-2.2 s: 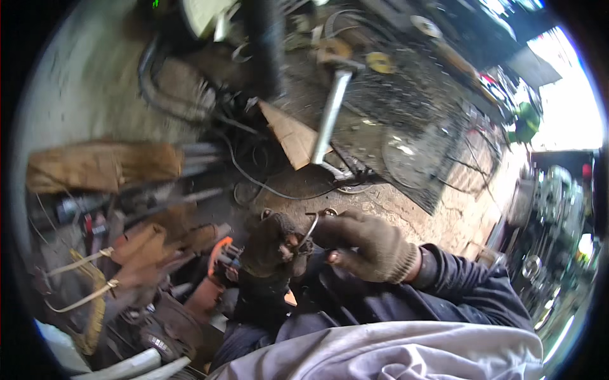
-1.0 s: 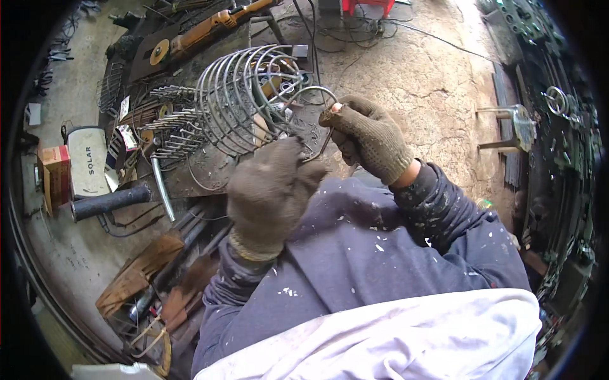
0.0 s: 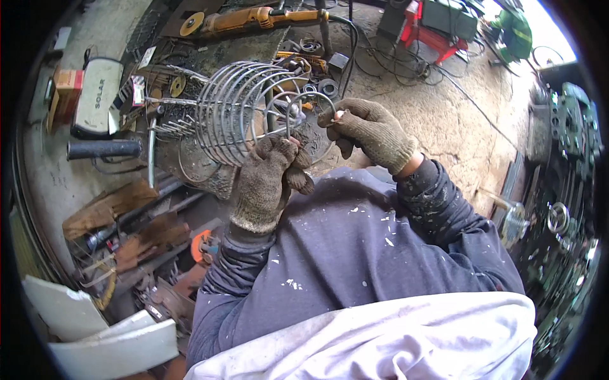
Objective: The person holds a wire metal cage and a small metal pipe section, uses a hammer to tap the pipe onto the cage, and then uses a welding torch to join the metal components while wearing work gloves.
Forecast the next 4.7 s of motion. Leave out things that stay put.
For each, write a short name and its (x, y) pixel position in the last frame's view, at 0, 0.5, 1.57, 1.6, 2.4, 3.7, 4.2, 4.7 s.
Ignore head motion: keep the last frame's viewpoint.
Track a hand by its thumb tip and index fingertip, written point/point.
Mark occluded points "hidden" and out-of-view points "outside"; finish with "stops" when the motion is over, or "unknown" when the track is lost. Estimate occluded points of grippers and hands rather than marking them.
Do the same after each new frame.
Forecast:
U-shaped bent metal rod: (309, 93) (296, 111) (276, 135) (277, 137) (267, 130) (331, 94) (325, 93) (277, 194)
left hand: (287, 143)/(295, 143) (318, 152)/(321, 152) (287, 148)/(286, 146) (288, 148)/(286, 146) (289, 143)/(286, 141) (341, 140)/(341, 136) (325, 153)/(324, 141) (317, 232)/(320, 223)
right hand: (337, 110)/(322, 119) (338, 105)/(329, 114) (419, 97)/(420, 102) (420, 93)/(422, 98) (413, 91)/(416, 96) (352, 81)/(344, 94) (345, 80)/(339, 91) (287, 166)/(285, 174)

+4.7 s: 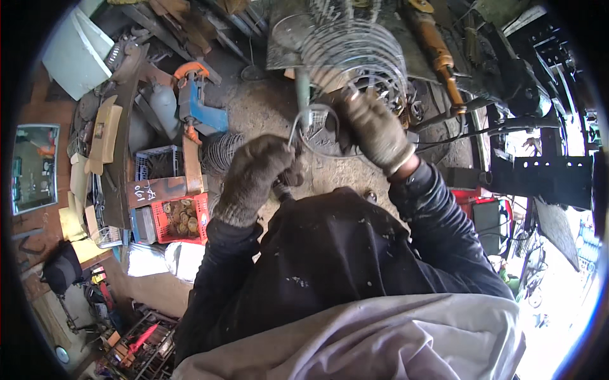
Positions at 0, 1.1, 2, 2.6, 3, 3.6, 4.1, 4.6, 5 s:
U-shaped bent metal rod: (314, 106) (258, 26) outside outside outside outside outside stops
left hand: (290, 156)/(296, 157) (216, 46)/(226, 48) outside outside outside outside outside outside outside
right hand: (344, 108)/(330, 110) (260, 41)/(257, 55) outside/(254, 1) outside outside outside outside stops

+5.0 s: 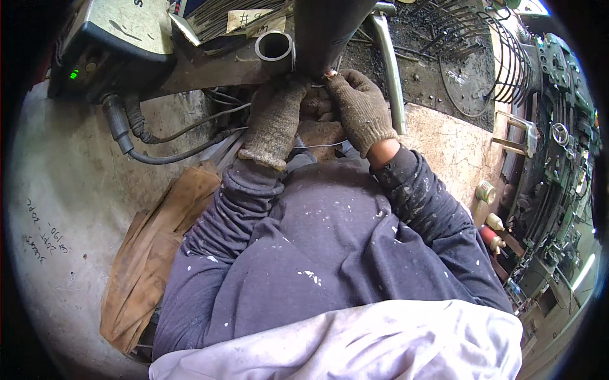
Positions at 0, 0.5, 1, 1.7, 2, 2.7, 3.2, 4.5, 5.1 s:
U-shaped bent metal rod: (312, 86) (313, 86) (316, 87) (312, 102) (302, 107) (301, 112) (312, 85) (317, 77) (315, 82)
left hand: (305, 86)/(308, 79) (305, 86)/(306, 86) (307, 83)/(312, 88) (306, 100)/(314, 100) (291, 115)/(284, 104) (291, 107)/(297, 98) (301, 79)/(300, 67) (320, 94)/(317, 80) (327, 94)/(330, 80)
right hand: (330, 75)/(324, 85) (329, 73)/(323, 82) (329, 76)/(324, 86) (328, 94)/(323, 100) (357, 94)/(335, 108) (322, 114)/(317, 98) (337, 72)/(336, 66) (333, 54)/(331, 51) (331, 4)/outside

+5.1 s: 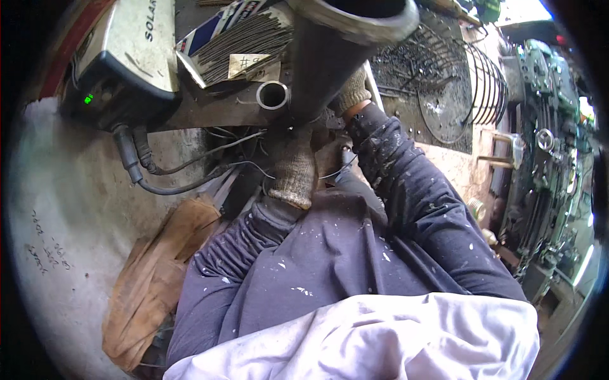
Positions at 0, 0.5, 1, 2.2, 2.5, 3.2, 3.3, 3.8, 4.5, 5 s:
steel hammer with pipe handle: (373, 85) hidden hidden hidden hidden hidden hidden hidden (387, 144) (391, 147)
left hand: (317, 135)/(319, 123) (321, 131)/(312, 121) (308, 127)/(305, 124) (328, 137)/(311, 125) (326, 135)/(313, 125) (319, 134)/(309, 123) (317, 134)/(307, 122) (311, 126)/(310, 122) (315, 129)/(310, 124) (314, 122)/(307, 114)
right hand: (321, 51)/(315, 43) (320, 82)/(316, 72) (315, 86)/(312, 71) (314, 87)/(308, 73) (317, 88)/(311, 78) (315, 86)/(307, 78) (314, 85)/(307, 77) (307, 79)/(300, 73) (304, 78)/(298, 74) (380, 45)/(350, 42)

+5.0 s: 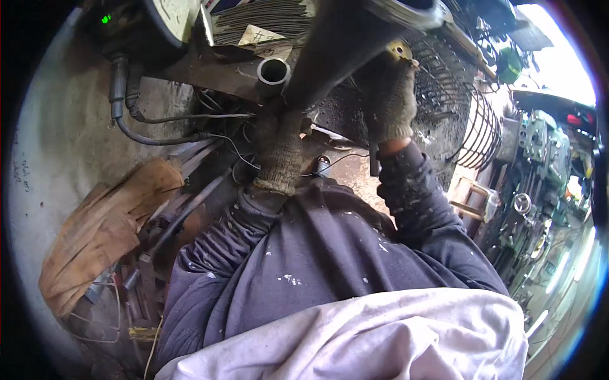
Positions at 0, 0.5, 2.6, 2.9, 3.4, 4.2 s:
U-shaped bent metal rod: (309, 110) (308, 100) (301, 96) (304, 96) (301, 100) (296, 94)
steel hammer with pipe handle: (374, 157) (365, 101) (342, 131) (349, 129) (331, 123) (334, 123)
left hand: (306, 113)/(302, 104) (287, 107)/(286, 101) (284, 116)/(285, 105) (282, 108)/(290, 105) (286, 110)/(290, 111) (280, 114)/(279, 108)
right hand: (395, 60)/(367, 50) (368, 122)/(386, 102) (341, 136)/(345, 116) (343, 136)/(344, 119) (345, 130)/(353, 112) (349, 131)/(348, 117)

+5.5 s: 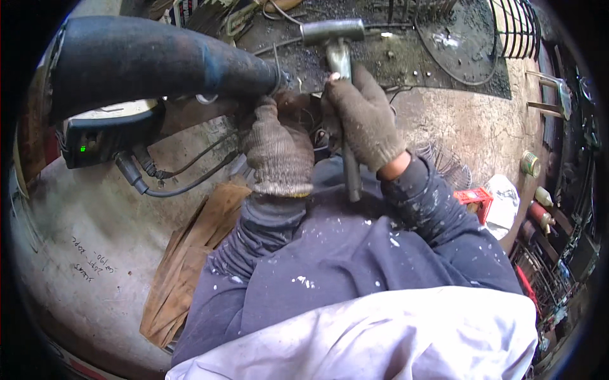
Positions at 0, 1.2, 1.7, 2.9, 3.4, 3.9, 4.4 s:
U-shaped bent metal rod: (278, 76) (272, 75) (268, 78) (324, 136) (462, 119) (513, 47) (535, 64)
steel hammer with pipe handle: (340, 72) (356, 45) (371, 54) stops
left hand: (287, 110)/(274, 101) (255, 94)/(256, 91) (264, 95)/(265, 88) (292, 135)/(311, 117) (424, 83)/(431, 82) (472, 78)/(453, 58) (518, 95)/(507, 71)
right hand: (331, 83)/(323, 79) (351, 59)/(353, 24) (279, 77)/(289, 68) (374, 105)/(363, 113) (498, 98)/(521, 67) (532, 97)/(511, 94) (552, 109)/(526, 91)

